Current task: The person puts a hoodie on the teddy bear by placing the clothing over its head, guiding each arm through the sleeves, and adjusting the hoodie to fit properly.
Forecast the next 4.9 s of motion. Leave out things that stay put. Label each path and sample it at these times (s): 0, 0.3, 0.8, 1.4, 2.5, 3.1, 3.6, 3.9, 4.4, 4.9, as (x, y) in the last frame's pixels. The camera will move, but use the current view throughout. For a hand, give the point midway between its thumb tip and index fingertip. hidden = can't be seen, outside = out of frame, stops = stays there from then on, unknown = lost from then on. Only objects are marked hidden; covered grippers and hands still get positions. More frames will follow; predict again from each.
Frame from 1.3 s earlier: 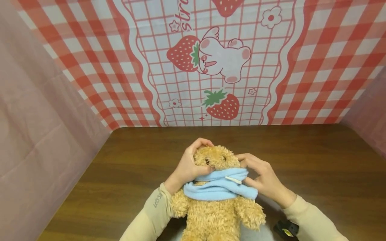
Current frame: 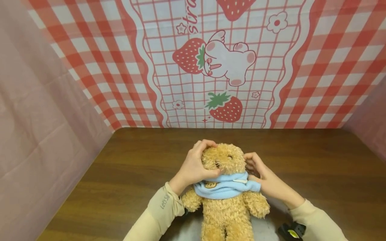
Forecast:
tan teddy bear: (225, 204) (227, 203) (226, 194) (234, 185) stops
light blue hoodie: (226, 186) (227, 185) (227, 178) (235, 167) (235, 165) (235, 164) (235, 165) (234, 166) (235, 168) (237, 168)
left hand: (223, 158) (227, 157) (218, 148) (221, 170) (214, 173) (215, 179) (223, 176) stops
right hand: (246, 166) (248, 161) (247, 158) (254, 158) (258, 174) (255, 175) (253, 173) (251, 174) (257, 178) (259, 177)

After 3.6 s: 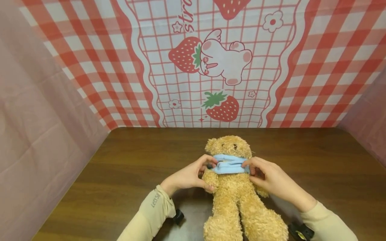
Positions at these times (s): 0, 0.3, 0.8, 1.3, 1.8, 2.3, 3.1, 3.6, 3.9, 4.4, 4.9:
light blue hoodie: (231, 165) (231, 165) (232, 167) (233, 167) (232, 166) (229, 166) (231, 163) (230, 164) (231, 163) (231, 160) (232, 157)
left hand: (220, 176) (221, 176) (221, 177) (221, 174) (217, 174) (207, 176) (215, 174) (214, 176) (214, 172) (215, 169) (214, 168)
right hand: (249, 173) (247, 173) (253, 177) (255, 176) (254, 180) (259, 176) (254, 177) (253, 177) (256, 176) (258, 175) unknown

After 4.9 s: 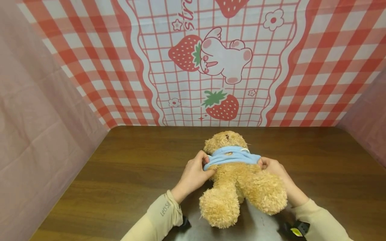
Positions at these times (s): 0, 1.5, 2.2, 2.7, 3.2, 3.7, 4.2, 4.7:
tan teddy bear: (235, 174) (231, 161) (233, 157) (231, 160) (232, 165) (231, 168) stops
light blue hoodie: (232, 156) (220, 145) (225, 143) (223, 144) (229, 148) (229, 151) stops
left hand: (214, 167) (210, 159) (217, 160) (214, 165) (211, 157) (216, 162) (212, 167) (214, 161)

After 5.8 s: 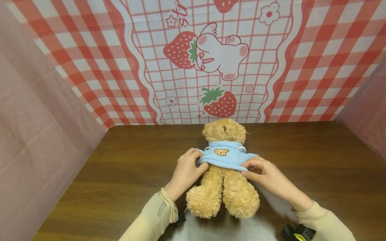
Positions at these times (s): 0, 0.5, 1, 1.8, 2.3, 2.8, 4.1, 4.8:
tan teddy bear: (224, 169) (224, 169) (225, 168) (224, 164) (226, 165) (228, 169) (231, 163) (236, 165)
light blue hoodie: (225, 156) (225, 156) (226, 155) (225, 150) (226, 149) (227, 155) (229, 149) (223, 152)
left hand: (208, 160) (205, 161) (206, 161) (213, 162) (212, 173) (220, 180) (206, 149) (205, 157)
right hand: (244, 171) (248, 171) (246, 173) (246, 170) (245, 175) (245, 176) (245, 176) (226, 158)

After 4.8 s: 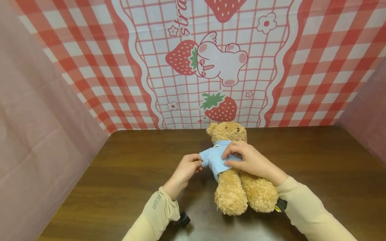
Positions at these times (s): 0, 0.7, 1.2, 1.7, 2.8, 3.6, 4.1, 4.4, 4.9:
left hand: (206, 161) (208, 164) (211, 169) (211, 166) (203, 162) (206, 158) (206, 160) (201, 156) (203, 155)
right hand: (227, 161) (225, 169) (221, 170) (221, 170) (223, 173) stops

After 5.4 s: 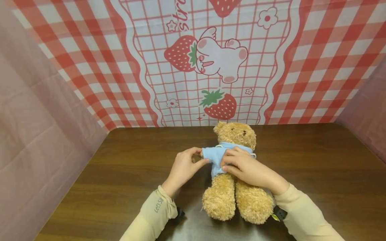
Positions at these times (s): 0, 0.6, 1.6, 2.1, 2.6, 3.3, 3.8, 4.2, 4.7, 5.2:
tan teddy bear: (235, 172) (235, 171) (235, 173) (235, 174) (233, 178) (228, 179) (224, 178) (225, 177) (219, 177) (217, 178)
light blue hoodie: (223, 157) (223, 155) (223, 156) (222, 158) (219, 162) (217, 162) (215, 164) (226, 165) (221, 164) (220, 164)
left hand: (210, 155) (209, 151) (211, 153) (207, 153) (199, 150) (197, 153) (195, 155) (207, 157) (203, 162) (208, 157)
right hand: (225, 169) (224, 168) (226, 169) (228, 168) (229, 169) (222, 177) (224, 169) (249, 159) (243, 171) (246, 163)

